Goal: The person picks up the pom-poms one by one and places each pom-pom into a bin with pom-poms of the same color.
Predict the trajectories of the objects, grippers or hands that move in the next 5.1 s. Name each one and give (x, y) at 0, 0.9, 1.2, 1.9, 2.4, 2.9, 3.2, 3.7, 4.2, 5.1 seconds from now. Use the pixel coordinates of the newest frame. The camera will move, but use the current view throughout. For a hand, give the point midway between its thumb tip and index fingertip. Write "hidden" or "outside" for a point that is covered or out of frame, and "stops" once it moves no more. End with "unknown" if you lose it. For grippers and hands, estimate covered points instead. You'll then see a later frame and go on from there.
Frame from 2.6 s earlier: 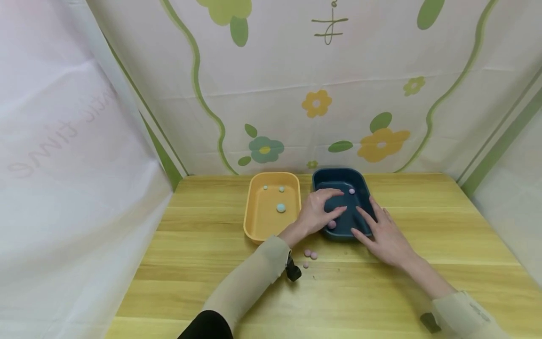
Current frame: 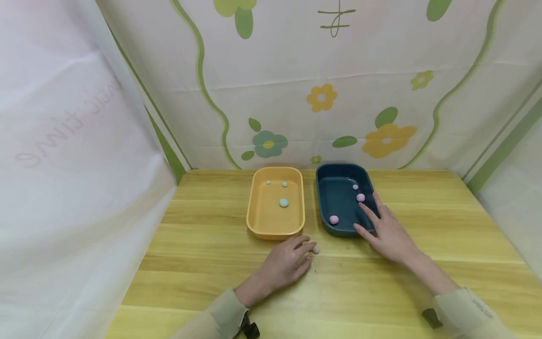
small pink pom-pom: hidden hidden (310, 252) (317, 258) (321, 259) (326, 248) (329, 239) (339, 227) (343, 212) (346, 194)
left hand: (315, 255) (314, 254) (312, 257) (319, 263) (324, 264) (328, 251) (333, 241) (343, 230) (347, 215) (350, 195)

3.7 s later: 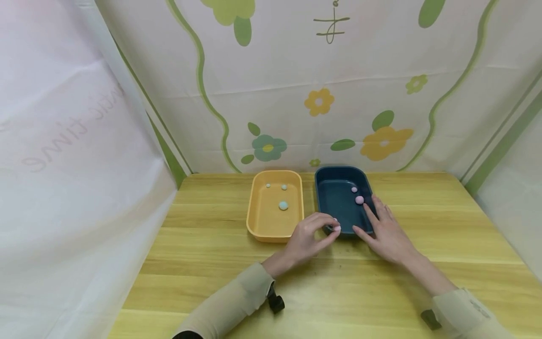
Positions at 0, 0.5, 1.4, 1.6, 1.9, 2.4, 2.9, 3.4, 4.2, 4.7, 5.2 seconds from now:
small pink pom-pom: (337, 229) (341, 214) (344, 196) (345, 195) (346, 194) (343, 204) (339, 214) stops
left hand: (341, 231) (345, 216) (348, 196) (349, 196) (351, 194) (350, 199) (342, 212) (332, 235) (312, 260) (306, 259) (305, 259)

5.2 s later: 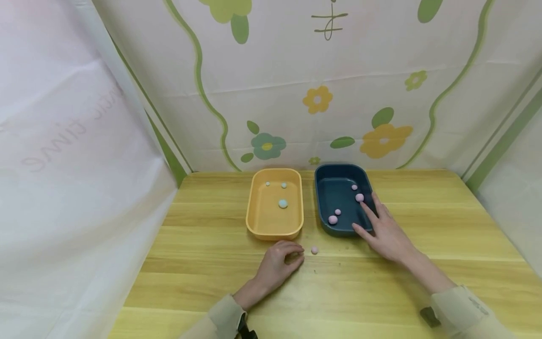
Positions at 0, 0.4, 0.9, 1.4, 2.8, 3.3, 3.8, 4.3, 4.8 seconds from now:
tiny pink pom-pom: hidden (300, 254) (300, 254) (305, 255) (323, 245) (328, 226) (331, 205) (337, 196) (343, 193)
left hand: (304, 257) (303, 257) (302, 258) (308, 258) (326, 248) (332, 229) (334, 208) (340, 199) (347, 195)

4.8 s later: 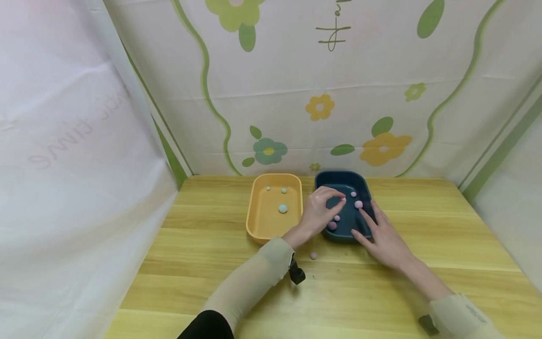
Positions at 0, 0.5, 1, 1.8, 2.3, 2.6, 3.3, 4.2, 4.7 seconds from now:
tiny pink pom-pom: (343, 199) (344, 200) (352, 210) (365, 229) stops
left hand: (347, 201) (348, 201) (349, 200) (343, 227) (331, 244) (326, 250) (322, 258) (318, 260) (317, 261)

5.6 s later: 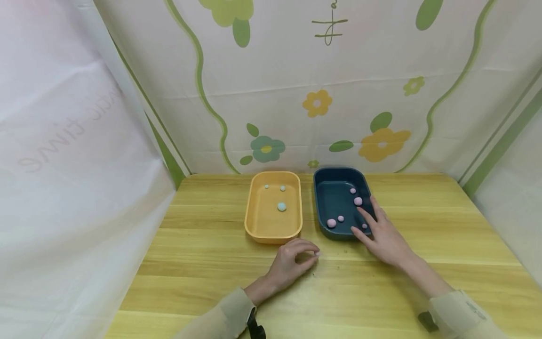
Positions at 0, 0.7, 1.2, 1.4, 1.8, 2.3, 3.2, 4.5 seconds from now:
medium pink pom-pom: (318, 253) (322, 248) (326, 245) (328, 243) (333, 236) (336, 226) (340, 215) hidden
left hand: (320, 258) (324, 253) (329, 249) (330, 248) (335, 240) (339, 230) (343, 218) (347, 207)

